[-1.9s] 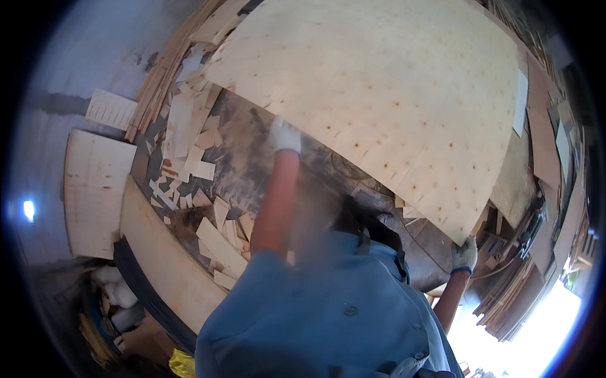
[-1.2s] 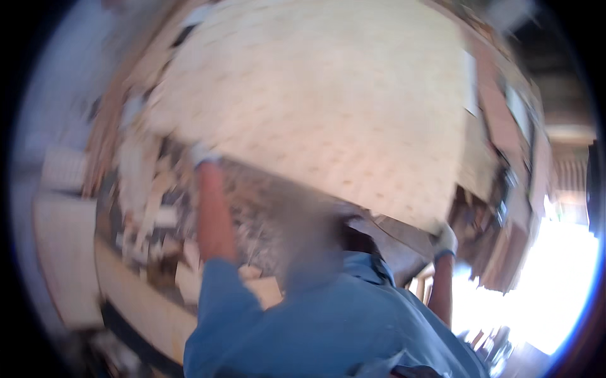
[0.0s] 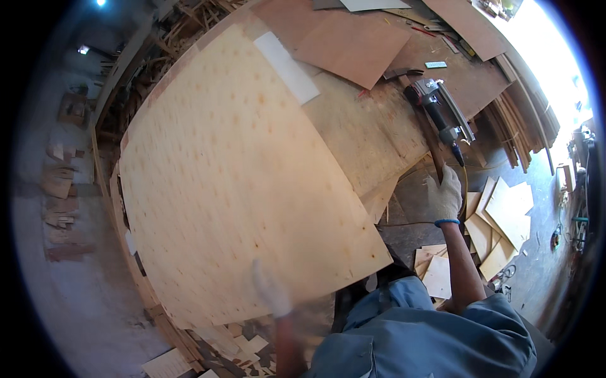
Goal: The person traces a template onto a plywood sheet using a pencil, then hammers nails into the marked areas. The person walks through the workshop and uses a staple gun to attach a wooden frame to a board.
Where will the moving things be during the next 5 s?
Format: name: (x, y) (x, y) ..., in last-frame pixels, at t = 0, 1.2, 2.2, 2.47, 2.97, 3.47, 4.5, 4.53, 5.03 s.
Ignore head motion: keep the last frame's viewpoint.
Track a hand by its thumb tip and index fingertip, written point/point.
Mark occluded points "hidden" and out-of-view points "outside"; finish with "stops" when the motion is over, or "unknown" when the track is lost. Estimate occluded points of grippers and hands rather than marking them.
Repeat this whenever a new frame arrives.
large plywood sheet: (227, 184) (232, 199) (261, 220) (264, 219) (260, 217) (260, 217) (260, 217) (260, 217) (248, 232)
claw hammer with wooden handle: (425, 123) (418, 124) (410, 105) (392, 92) (368, 187) (308, 270) (297, 291) (296, 293) (243, 327)
left hand: (269, 269)/(257, 261) (338, 176)/(335, 162) (341, 170)/(337, 163) (342, 168)/(338, 164) (277, 272)/(271, 264) (220, 307)/(214, 302) (209, 317)/(201, 310) (202, 317)/(195, 309) (170, 303)/(174, 300)
right hand: (432, 179)/(445, 166) (418, 162)/(425, 168) (435, 161)/(432, 160) (417, 168)/(415, 163) (360, 240)/(362, 237) (303, 302)/(311, 299) (280, 317)/(287, 318) (278, 317)/(285, 320) (232, 339)/(236, 341)

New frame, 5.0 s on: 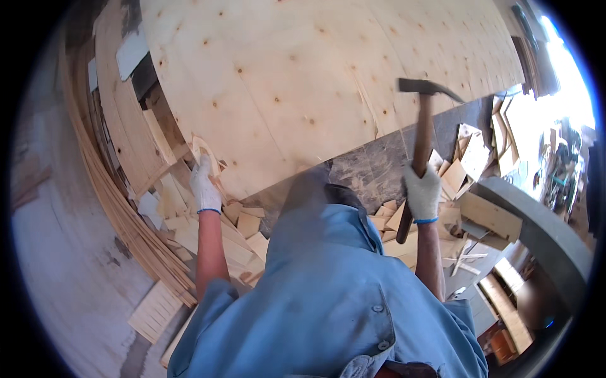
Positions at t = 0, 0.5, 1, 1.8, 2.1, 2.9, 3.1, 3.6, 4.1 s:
large plywood sheet: (317, 61) (277, 45) (269, 37) (285, 26) (319, 10) (290, 25) (282, 38) (263, 46) (260, 50)
claw hammer with wooden handle: (423, 137) (356, 166) (337, 181) (307, 238) (282, 212) (284, 201) (304, 214) (309, 194) (307, 167)
left hand: (203, 155)/(207, 150) (203, 147)/(211, 140) (205, 147)/(215, 140) (241, 203)/(249, 195) (237, 200)/(241, 192) (244, 203)/(252, 195) (257, 202)/(269, 200) (207, 174)/(214, 173) (218, 166)/(227, 167)
right hand: (407, 166)/(409, 170) (344, 194)/(352, 193) (315, 210)/(323, 208) (289, 234)/(294, 233) (264, 217)/(265, 214) (262, 211)/(264, 209) (276, 222)/(278, 220) (269, 217)/(268, 220) (278, 199)/(283, 203)

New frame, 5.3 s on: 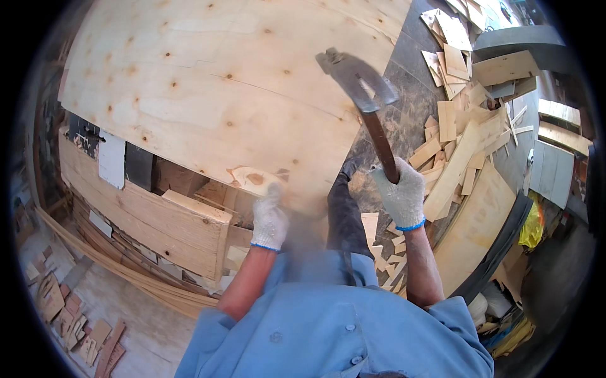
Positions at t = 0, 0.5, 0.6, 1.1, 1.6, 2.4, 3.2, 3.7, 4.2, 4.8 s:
large plywood sheet: (227, 66) (234, 30) (234, 18) outside outside outside outside outside outside outside
claw hammer with wooden handle: (374, 128) (379, 136) (394, 143) (441, 165) (422, 174) (458, 97) (423, 8) outside outside outside
left hand: (276, 190)/(277, 183) (269, 182)/(281, 180) (267, 181)/(280, 181) (254, 180)/(274, 182) (253, 179)/(269, 173) (246, 208)/(247, 206) (389, 60)/(394, 55) (377, 36)/(379, 32) (374, 14)/(354, 7) (378, 14)/(359, 5)
right hand: (377, 168)/(383, 169) (385, 181)/(392, 184) (393, 188)/(397, 193) (436, 194)/(437, 191) (421, 198)/(422, 200) (463, 119)/(464, 123) (452, 21)/(451, 20) (433, 4)/(436, 8) outside (446, 1)/outside

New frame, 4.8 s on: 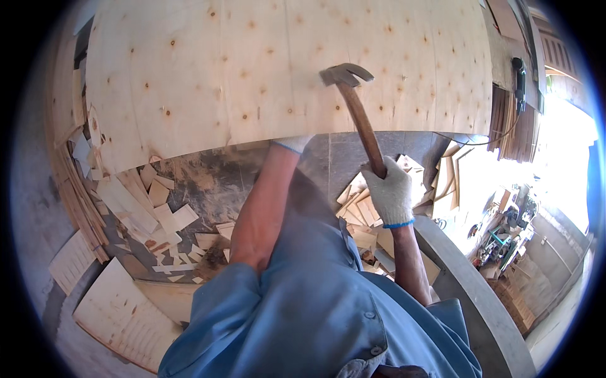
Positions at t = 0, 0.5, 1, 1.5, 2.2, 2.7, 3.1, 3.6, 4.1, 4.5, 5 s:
large plywood sheet: (284, 57) (285, 56) (283, 53) (284, 54) (286, 45) (334, 46) (349, 49) (352, 53) (354, 57) stops
claw hammer with wooden handle: (361, 123) (386, 136) (374, 125) (388, 136) (363, 133) (392, 137) (462, 125) (433, 114) (453, 122) (433, 111) (452, 119)
left hand: (318, 109)/(314, 87) (321, 109)/(317, 88) (321, 113)/(316, 91) (320, 115)/(316, 93) (319, 121)/(314, 97) (308, 108)/(299, 92) (332, 103)/(342, 92) unknown
right hand: (371, 173)/(377, 170) (372, 172)/(378, 175) (377, 172)/(381, 173) (379, 171)/(385, 173) (375, 170)/(380, 171) (402, 171)/(405, 169) (450, 162)/(450, 161) (446, 151)/(445, 151) stops

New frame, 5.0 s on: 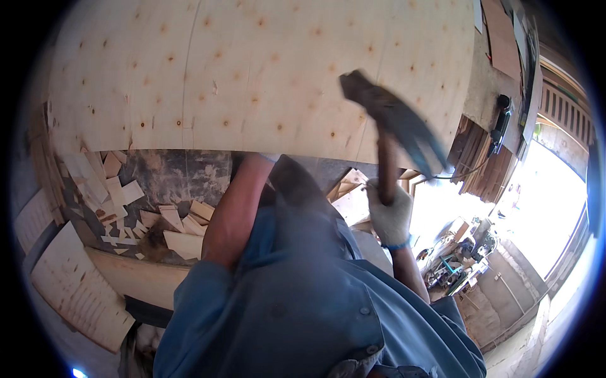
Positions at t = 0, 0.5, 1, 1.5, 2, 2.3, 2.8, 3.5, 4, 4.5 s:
large plywood sheet: (267, 64) (269, 64) (268, 64) (268, 61) (259, 51) (249, 39) (202, 44) (189, 60) (191, 61) (184, 57)
claw hammer with wooden handle: (386, 149) (371, 138) (410, 149) (363, 135) (392, 140) (377, 140) (294, 125) (200, 132) (193, 149) (200, 123)
left hand: (271, 109)/(282, 95) (281, 117)/(288, 98) (279, 117)/(289, 101) (286, 119)/(294, 103) (312, 119)/(309, 96) (322, 119)/(321, 95) (229, 114)/(224, 88) (171, 100)/(174, 86) (175, 111)/(178, 97) (170, 109)/(175, 96)
right hand: (370, 185)/(373, 183) (372, 183)/(374, 182) (377, 190)/(376, 187) (367, 181)/(369, 179) (371, 182)/(370, 183) (369, 180)/(368, 185) (292, 180)/(297, 181) (218, 166)/(223, 160) (210, 182)/(215, 175) (207, 168)/(212, 162)

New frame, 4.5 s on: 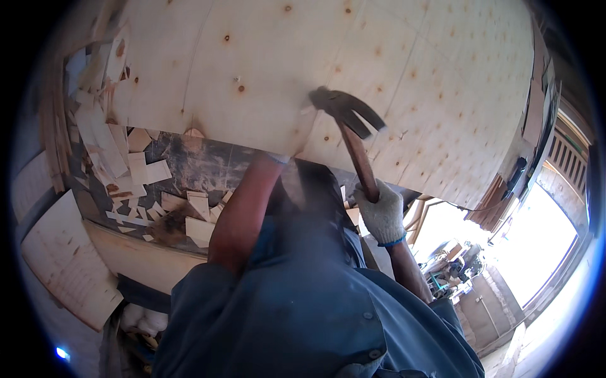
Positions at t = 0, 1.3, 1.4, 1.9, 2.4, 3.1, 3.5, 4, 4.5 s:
large plywood sheet: (336, 71) (328, 57) (327, 54) (327, 48) (330, 65) stops
claw hammer with wooden handle: (355, 149) (379, 118) (377, 115) (392, 109) (391, 149) (391, 156) (377, 157) (386, 148) (363, 135)
left hand: (306, 117)/(312, 105) (313, 109)/(318, 89) (315, 110)/(320, 90) (319, 110)/(325, 87) (319, 110)/(320, 92) (317, 110)/(317, 93) (317, 110)/(321, 94) (318, 114)/(324, 98) (321, 116)/(322, 96)
right hand: (362, 194)/(363, 187) (393, 164)/(397, 165) (393, 163)/(397, 163) (400, 163)/(402, 165) (378, 180)/(380, 178) (364, 186)/(368, 185) (353, 186)/(356, 189) (351, 181)/(353, 184) (349, 180)/(348, 183)

